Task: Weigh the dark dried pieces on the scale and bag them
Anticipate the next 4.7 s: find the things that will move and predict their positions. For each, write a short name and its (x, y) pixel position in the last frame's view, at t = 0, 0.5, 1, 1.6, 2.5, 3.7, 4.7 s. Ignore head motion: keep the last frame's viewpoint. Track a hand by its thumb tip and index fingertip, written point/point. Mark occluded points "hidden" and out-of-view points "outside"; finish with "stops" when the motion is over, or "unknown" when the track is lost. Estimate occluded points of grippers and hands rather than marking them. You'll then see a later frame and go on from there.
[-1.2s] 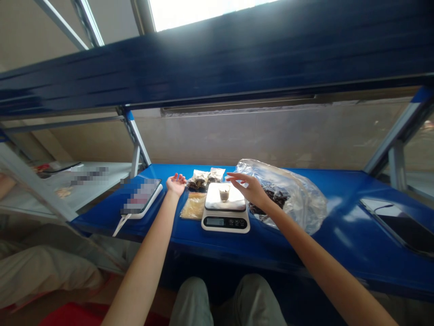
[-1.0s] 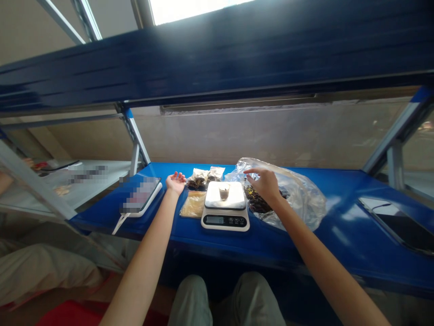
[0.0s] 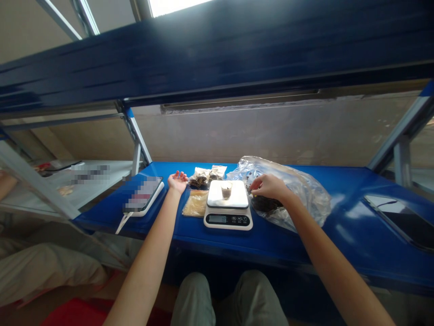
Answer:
dark dried piece: hidden hidden hidden hidden hidden (248, 181) (226, 185)
right hand: (255, 192)/(251, 191) (251, 196)/(248, 191) (251, 193)/(249, 192) (250, 193)/(247, 188) (248, 193)/(248, 188) (249, 184)/(246, 182) (228, 182)/(223, 178)

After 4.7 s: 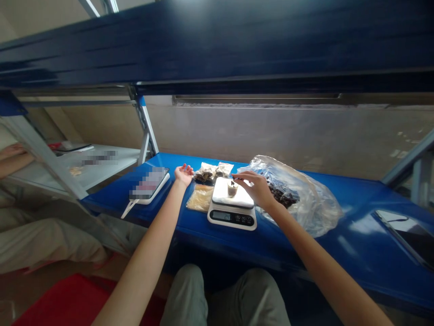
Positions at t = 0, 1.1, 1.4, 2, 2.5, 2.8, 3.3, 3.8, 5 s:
right hand: (235, 180)/(230, 176) (257, 169)/(254, 166) (230, 198)/(226, 192) (236, 181)/(236, 182) (250, 173)/(247, 170) (261, 183)/(262, 185) (263, 198)/(261, 191) (259, 193)/(258, 191) (261, 191)/(257, 186)

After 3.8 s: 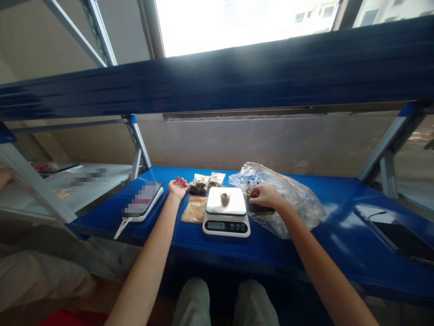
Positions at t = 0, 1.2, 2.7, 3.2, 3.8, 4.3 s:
right hand: (251, 200)/(250, 198) (253, 197)/(249, 193) (250, 200)/(247, 193) (247, 199)/(247, 197) (249, 196)/(246, 193) (249, 199)/(246, 188)

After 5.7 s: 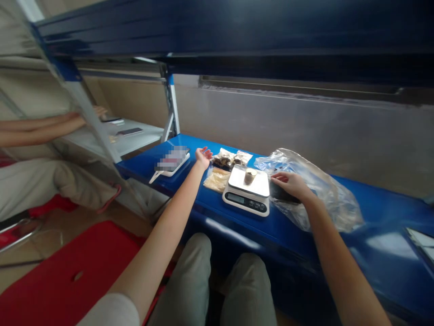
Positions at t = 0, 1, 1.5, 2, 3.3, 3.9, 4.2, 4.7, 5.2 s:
dark dried piece: hidden hidden hidden hidden hidden hidden hidden (274, 167) (256, 167)
right hand: (272, 180)/(271, 180) (272, 181)/(272, 180) (271, 185)/(268, 181) (271, 182)/(268, 179) (280, 174)/(279, 175) (271, 169)/(270, 169) (277, 179)/(275, 178) (274, 168)/(272, 166) (258, 168)/(253, 165)

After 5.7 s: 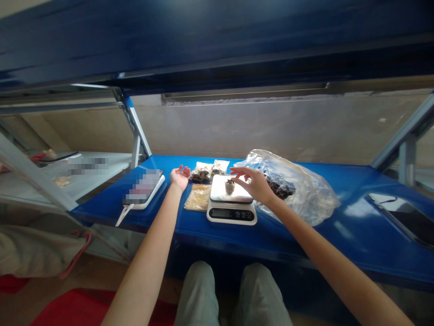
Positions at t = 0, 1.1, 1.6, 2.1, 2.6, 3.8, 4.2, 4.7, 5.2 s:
right hand: (233, 177)/(229, 170) (258, 180)/(259, 177) (261, 179)/(259, 176) (257, 182)/(262, 183) (261, 183)/(262, 182) (255, 184)/(255, 183) (256, 185)/(255, 182) (256, 183)/(255, 181) (257, 178)/(256, 176)

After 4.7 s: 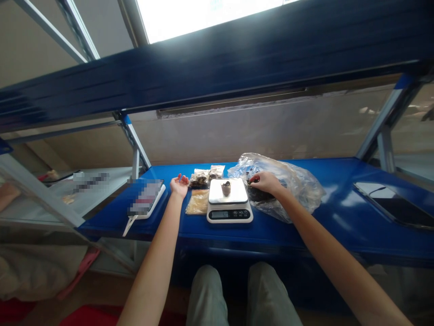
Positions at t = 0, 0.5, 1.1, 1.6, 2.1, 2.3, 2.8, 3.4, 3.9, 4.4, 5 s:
dark dried piece: hidden hidden hidden hidden hidden hidden (248, 179) (235, 172) (228, 183) stops
right hand: (252, 184)/(250, 182) (252, 179)/(251, 177) (252, 186)/(248, 184) (251, 182)/(248, 179) (251, 186)/(247, 183) (251, 186)/(248, 184) (250, 183)/(249, 181) (236, 175)/(234, 172) (230, 181)/(225, 177) (234, 179)/(228, 174) (254, 184)/(260, 180)

